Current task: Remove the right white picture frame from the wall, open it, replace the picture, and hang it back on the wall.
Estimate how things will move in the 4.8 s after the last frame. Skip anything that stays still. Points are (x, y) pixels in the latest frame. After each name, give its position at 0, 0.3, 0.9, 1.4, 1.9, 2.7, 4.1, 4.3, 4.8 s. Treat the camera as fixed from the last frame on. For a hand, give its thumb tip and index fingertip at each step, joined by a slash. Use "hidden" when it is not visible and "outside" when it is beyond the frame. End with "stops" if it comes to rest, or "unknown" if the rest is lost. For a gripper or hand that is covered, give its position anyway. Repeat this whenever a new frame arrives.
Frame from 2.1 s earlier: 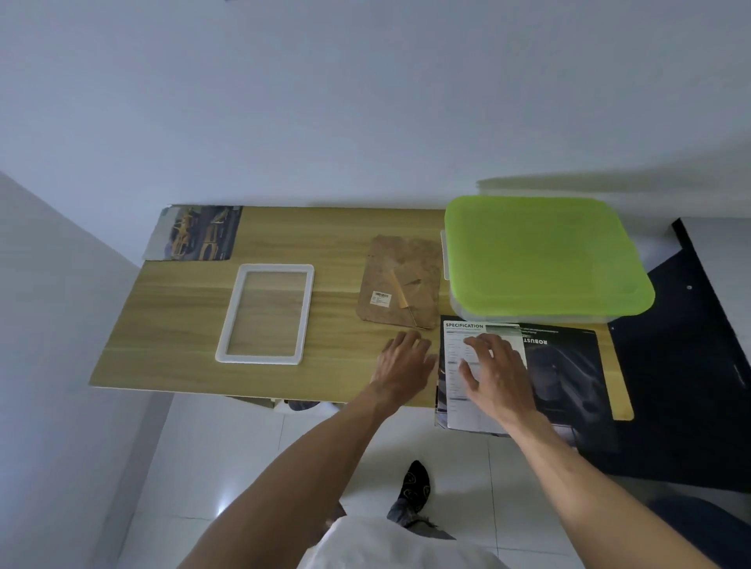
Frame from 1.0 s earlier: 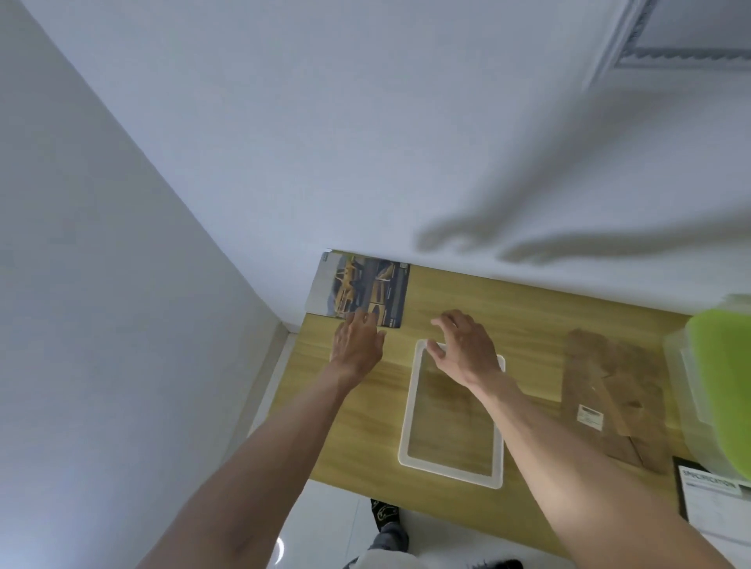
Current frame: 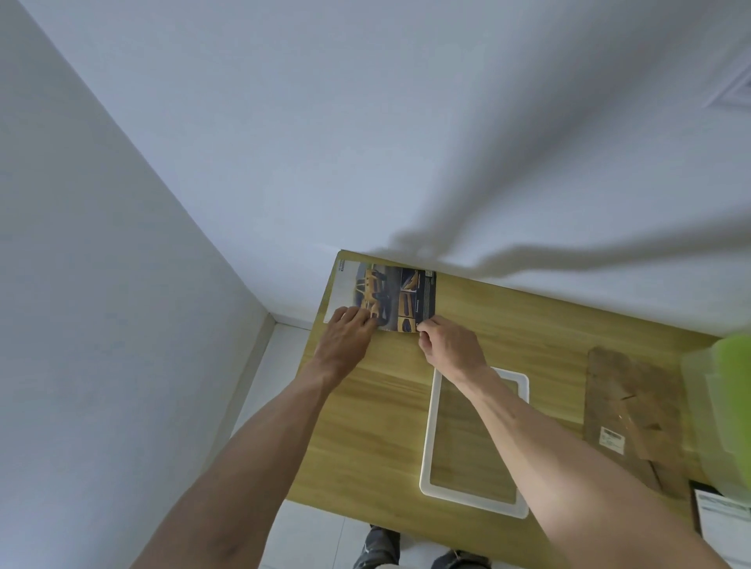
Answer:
yellow pickup truck picture: (381, 296) (400, 303) (503, 329) (530, 374) (488, 438) (480, 431) (490, 428) stops
left hand: (360, 333)/(369, 324) (380, 336)/(394, 327) (471, 326)/(456, 303) (494, 371)/(492, 346) (447, 429)/(457, 414) (431, 426)/(438, 403) (613, 454)/(589, 423) (623, 452)/(594, 422) (614, 454)/(616, 439)
right hand: (425, 334)/(422, 331) (427, 342)/(428, 326) (562, 344)/(560, 351) (577, 405)/(581, 380) (537, 450)/(537, 435) (526, 453)/(528, 412) (659, 461)/(676, 440) (663, 462)/(676, 441) (663, 445)/(673, 442)

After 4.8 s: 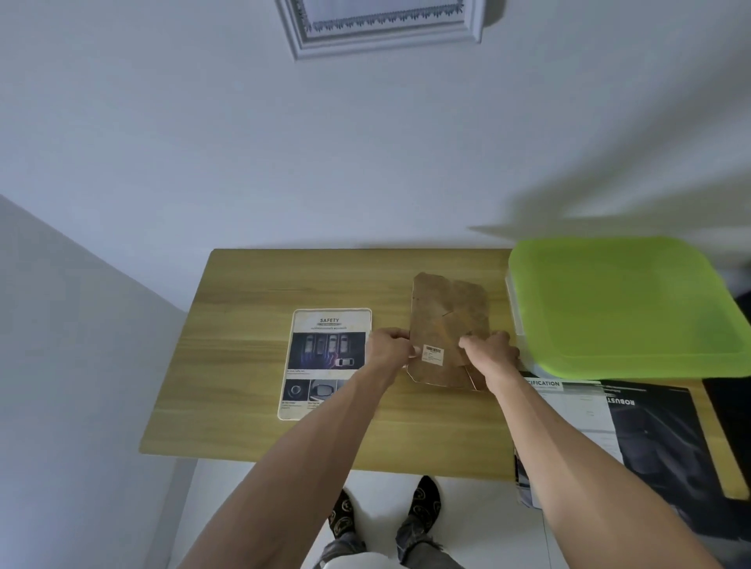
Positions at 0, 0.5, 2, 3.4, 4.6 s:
small white picture frame: (326, 363) (326, 363) (326, 363) (329, 368) (485, 270)
brown frame backing board: (449, 331) (332, 341) (325, 365) (327, 367) (496, 281)
left hand: (416, 356)/(415, 342) (290, 372)/(292, 356) (287, 389)/(286, 378) (300, 374)/(302, 353) (456, 295)/(464, 299)
right hand: (464, 342)/(489, 341) (360, 380)/(378, 335) (348, 399)/(360, 347) (347, 394)/(355, 356) (489, 214)/(509, 188)

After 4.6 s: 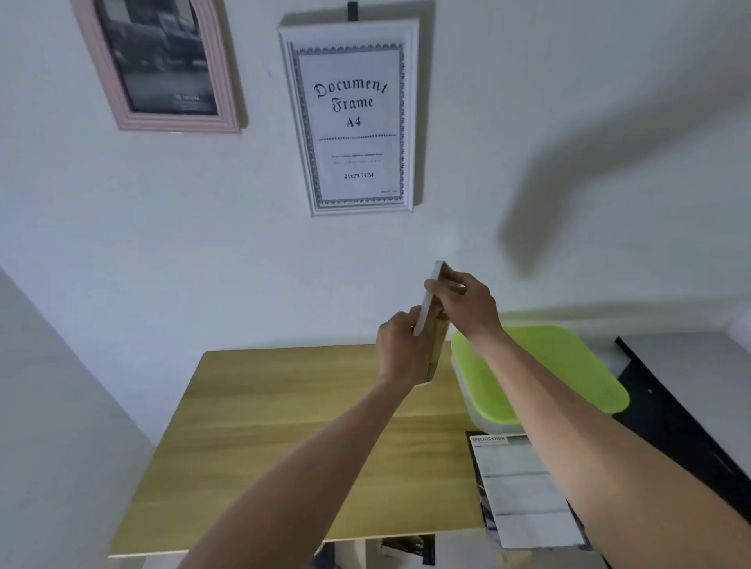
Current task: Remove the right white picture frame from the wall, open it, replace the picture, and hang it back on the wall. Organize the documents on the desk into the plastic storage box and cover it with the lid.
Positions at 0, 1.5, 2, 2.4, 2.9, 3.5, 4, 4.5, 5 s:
yellow pickup truck picture: hidden (542, 61) (539, 27) (535, 28) (528, 32) (538, 20) (538, 20) (538, 20) hidden
small white picture frame: (432, 317) (542, 61) (538, 27) (534, 29) (527, 33) (541, 17) (541, 17) (541, 17) hidden
left hand: (417, 334)/(423, 337) outside/(505, 19) outside outside outside (534, 12)/outside (531, 191)/(516, 183) (493, 372)/(481, 377) (498, 381)/(477, 383)
right hand: (429, 281)/(438, 272) (608, 5)/outside outside outside outside (618, 27)/(634, 4) (591, 195)/(592, 183) (592, 356)/(604, 354) (591, 367)/(602, 364)

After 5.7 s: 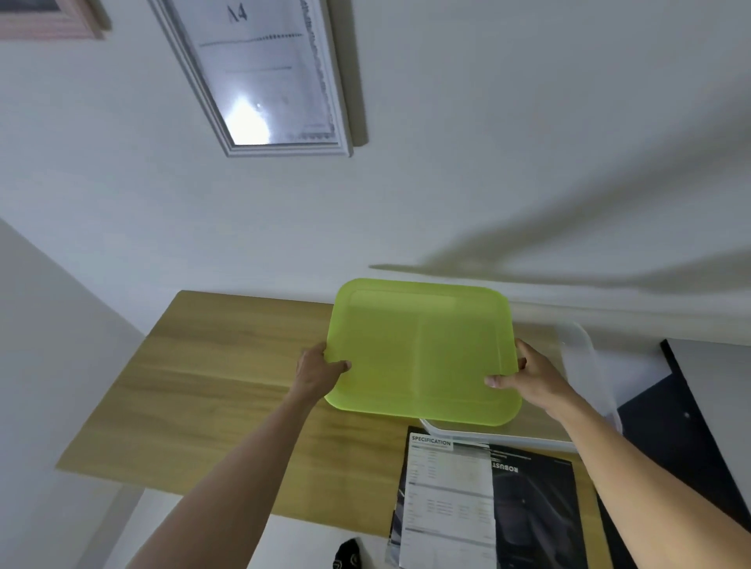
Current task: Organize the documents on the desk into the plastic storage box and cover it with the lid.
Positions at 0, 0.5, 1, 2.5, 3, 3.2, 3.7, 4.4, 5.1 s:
green plastic lid: (422, 351) (307, 345) (310, 359) (316, 361) stops
stack of brochures and specification sheet: (490, 504) (490, 504) (490, 504) (492, 516) (492, 519) (490, 521) (475, 532) (502, 401) (492, 378)
left hand: (354, 366)/(339, 351) (262, 364)/(247, 355) (261, 375)/(241, 363) (439, 510)/(390, 470) (416, 511)/(410, 479) (414, 532)/(406, 490) (390, 542)/(382, 491) (420, 400)/(416, 366) (439, 382)/(421, 335)
right hand: (484, 391)/(496, 356) (363, 367)/(399, 334) (364, 385)/(385, 360) (547, 516)/(578, 500) (548, 516)/(578, 494) (548, 520)/(584, 508) (555, 551)/(561, 529) (579, 413)/(589, 397) (543, 384)/(558, 375)

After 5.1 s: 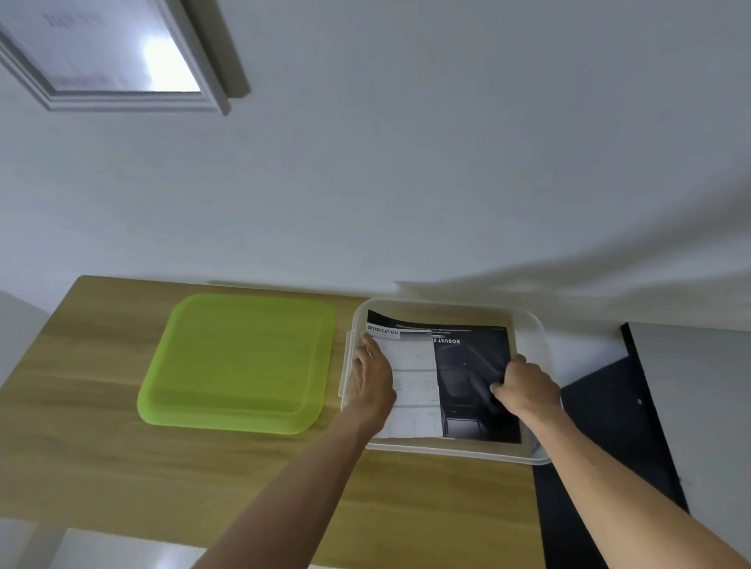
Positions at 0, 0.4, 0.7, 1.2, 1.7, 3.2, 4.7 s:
green plastic lid: (241, 361) (241, 361) (241, 361) (241, 361) (241, 361) (376, 368) (442, 374)
left hand: (380, 387)/(360, 333) (375, 398)/(375, 365) (377, 402)/(375, 369) (361, 363)/(361, 346) (208, 355)/(189, 333) (290, 387)/(269, 347) (368, 398)/(342, 367)
right hand: (495, 384)/(513, 373) (463, 393)/(467, 356) (461, 390)/(463, 352) (433, 359)/(443, 328) (268, 353)/(288, 314) (437, 389)/(472, 358) (505, 388)/(537, 362)

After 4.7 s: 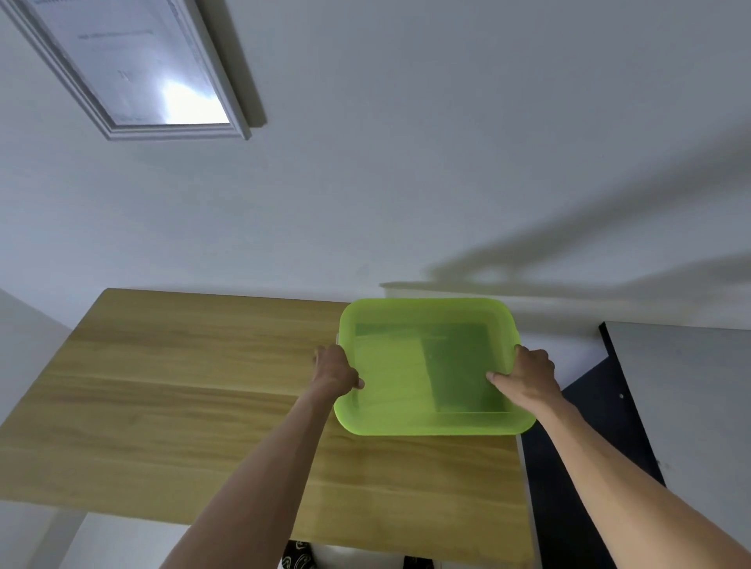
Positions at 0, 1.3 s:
left hand: (364, 387)/(341, 362) (392, 348)/(369, 315)
right hand: (489, 376)/(518, 354) (459, 349)/(474, 325)

